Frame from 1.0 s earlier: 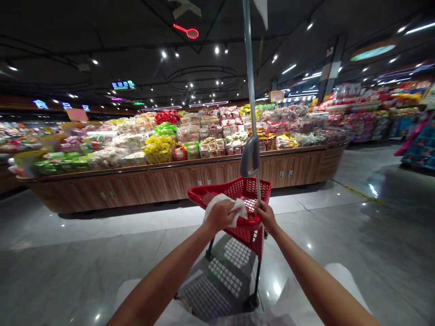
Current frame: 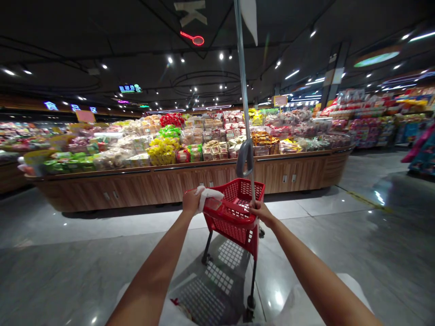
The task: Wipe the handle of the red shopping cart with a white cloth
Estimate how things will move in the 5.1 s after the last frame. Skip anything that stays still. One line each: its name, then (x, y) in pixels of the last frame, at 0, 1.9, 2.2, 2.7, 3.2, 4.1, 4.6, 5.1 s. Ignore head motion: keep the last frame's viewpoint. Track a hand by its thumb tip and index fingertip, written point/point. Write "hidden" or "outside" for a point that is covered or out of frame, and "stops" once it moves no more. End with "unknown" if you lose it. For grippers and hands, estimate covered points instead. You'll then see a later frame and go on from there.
red shopping cart: (234, 213) (231, 215) (226, 214) (225, 213) (224, 213) (232, 207) (233, 208) (233, 218)
white cloth: (205, 196) (216, 206) (230, 211) (205, 209) (206, 205) (228, 222) (230, 209) (238, 214)
left hand: (206, 189)/(205, 194) (222, 201)/(220, 204) (239, 208)/(240, 206) (210, 206)/(212, 201) (210, 206)/(210, 200) (227, 220)/(229, 212) (230, 206)/(232, 208) (238, 208)/(237, 211)
right hand: (246, 208)/(253, 209) (240, 210)/(236, 203) (241, 214)/(241, 214) (240, 204)/(236, 198) (240, 202)/(236, 196) (245, 201)/(241, 207) (242, 210)/(247, 214) (257, 212)/(260, 218)

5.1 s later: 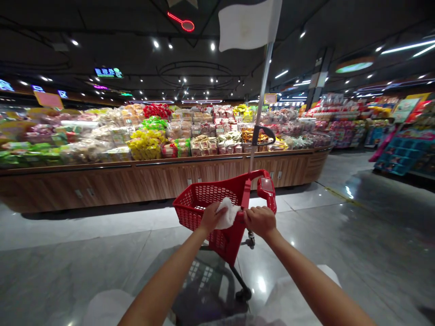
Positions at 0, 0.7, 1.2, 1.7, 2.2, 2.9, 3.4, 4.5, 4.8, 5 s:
red shopping cart: (221, 217) (217, 220) (214, 220) (214, 217) (218, 217) (210, 212) (206, 206) stops
white cloth: (226, 213) (229, 208) (229, 207) (216, 216) (196, 222) (182, 222) (206, 211) (190, 216) (181, 221) (200, 216)
left hand: (227, 207)/(225, 209) (236, 211)/(238, 201) (224, 204)/(230, 206) (243, 212)/(244, 207) (216, 219)/(214, 218) (200, 219)/(197, 218) (216, 211)/(214, 210) (199, 217)/(198, 212) (196, 219)/(195, 215) (215, 211)/(215, 208)
right hand: (246, 210)/(248, 216) (235, 218)/(238, 216) (237, 209)/(238, 191) (242, 202)/(245, 203) (250, 203)/(257, 212) (246, 192)/(251, 200) (240, 187)/(245, 194) (225, 202)/(227, 204) (221, 205)/(222, 207) (219, 208)/(217, 207)

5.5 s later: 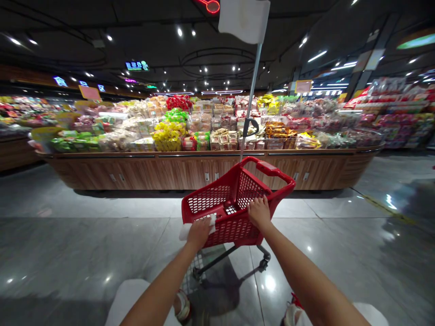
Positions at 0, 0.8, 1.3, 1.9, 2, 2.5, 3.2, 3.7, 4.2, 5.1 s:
red shopping cart: (234, 208) (239, 206) (241, 206) (252, 211) (254, 212) (260, 215) (241, 207) (227, 206) (224, 212) (223, 212)
white cloth: (200, 226) (219, 234) (211, 239) (219, 236) (223, 237) (246, 248) (246, 245) (238, 244) (217, 226) (232, 236)
left hand: (211, 226)/(211, 219) (214, 242)/(220, 232) (210, 249)/(215, 235) (220, 243)/(217, 236) (223, 240)/(220, 234) (241, 248)/(242, 244) (241, 250)/(244, 244) (237, 253)/(242, 244) (214, 232)/(221, 226) (243, 243)/(246, 235)
right hand: (247, 204)/(249, 207) (245, 213)/(245, 216) (223, 228)/(224, 232) (250, 235)/(255, 246) (257, 234)/(261, 245) (258, 256)/(266, 259) (257, 256)/(252, 247) (243, 255)/(241, 239) (245, 259)/(243, 251) (252, 255)/(248, 252)

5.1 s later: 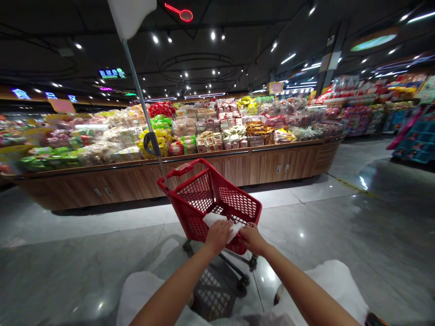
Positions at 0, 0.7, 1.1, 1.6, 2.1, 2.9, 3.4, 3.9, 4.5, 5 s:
red shopping cart: (212, 206) (214, 209) (216, 211) (222, 219) (223, 210) (249, 206) (247, 205) (244, 205) (240, 202) (241, 198)
white cloth: (222, 225) (215, 220) (225, 224) (180, 218) (179, 197) (222, 194) (223, 195) (216, 191) (213, 187) (236, 193)
left hand: (232, 229)/(234, 223) (215, 224)/(212, 216) (220, 225)/(222, 223) (161, 222)/(175, 220) (176, 202)/(179, 195) (224, 200)/(225, 198) (225, 191)/(228, 193) (217, 196)/(219, 188) (215, 187)/(213, 187) (245, 198)/(238, 187)
right hand: (240, 239)/(237, 237) (247, 238)/(246, 238) (251, 235)/(253, 240) (265, 228)/(264, 231) (237, 229)/(228, 212) (249, 205)/(242, 210) unknown

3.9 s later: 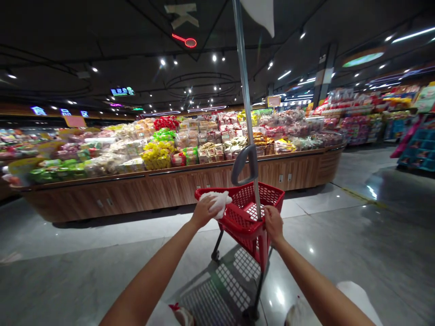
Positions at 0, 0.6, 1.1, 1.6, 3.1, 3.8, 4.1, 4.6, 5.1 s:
red shopping cart: (246, 217) (241, 214) (243, 211) (235, 212) (225, 216) (227, 223) (229, 222) (237, 220) (240, 217)
white cloth: (217, 203) (215, 199) (238, 205) (226, 207) (215, 215) (213, 226) (226, 229) (204, 244) (218, 249)
left hand: (219, 209)/(220, 200) (217, 199)/(215, 199) (246, 210)/(240, 198) (235, 207)/(231, 197) (215, 216)/(218, 210) (212, 227)/(213, 224) (230, 230)/(228, 224) (202, 248)/(206, 238) (214, 256)/(220, 243)
right hand: (267, 209)/(263, 210) (244, 213)/(254, 223) (252, 203)/(250, 196) (243, 204)/(242, 198) (247, 212)/(246, 221) (257, 219)/(258, 217) (255, 213)/(258, 215) (257, 212)/(260, 207) (232, 249)/(226, 236)

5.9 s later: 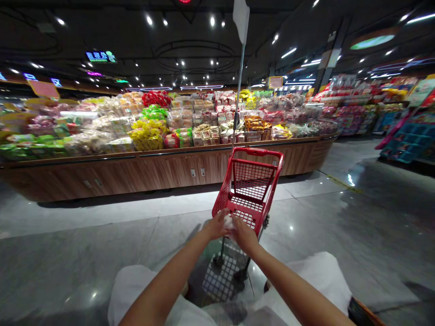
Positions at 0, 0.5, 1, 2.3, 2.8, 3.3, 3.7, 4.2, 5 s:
red shopping cart: (247, 194) (254, 194) (251, 196) (227, 197) (221, 197) (219, 195) (220, 194) (219, 191) (218, 181)
white cloth: (229, 225) (236, 223) (237, 231) (241, 229) (240, 225) (232, 226) (233, 224) (244, 212) (235, 201)
left hand: (228, 232)/(232, 213) (226, 233)/(233, 216) (227, 227)/(230, 224) (216, 233)/(217, 229) (216, 233)/(219, 228) (218, 232)/(221, 228) (220, 231)/(224, 225) (215, 224)/(220, 221) (217, 208)/(220, 205)
right hand: (234, 230)/(231, 216) (241, 228)/(243, 220) (244, 238)/(240, 222) (248, 231)/(245, 227) (243, 226)/(239, 222) (234, 229)/(231, 224) (234, 232)/(231, 222) (248, 217)/(243, 212) (233, 205)/(231, 200)

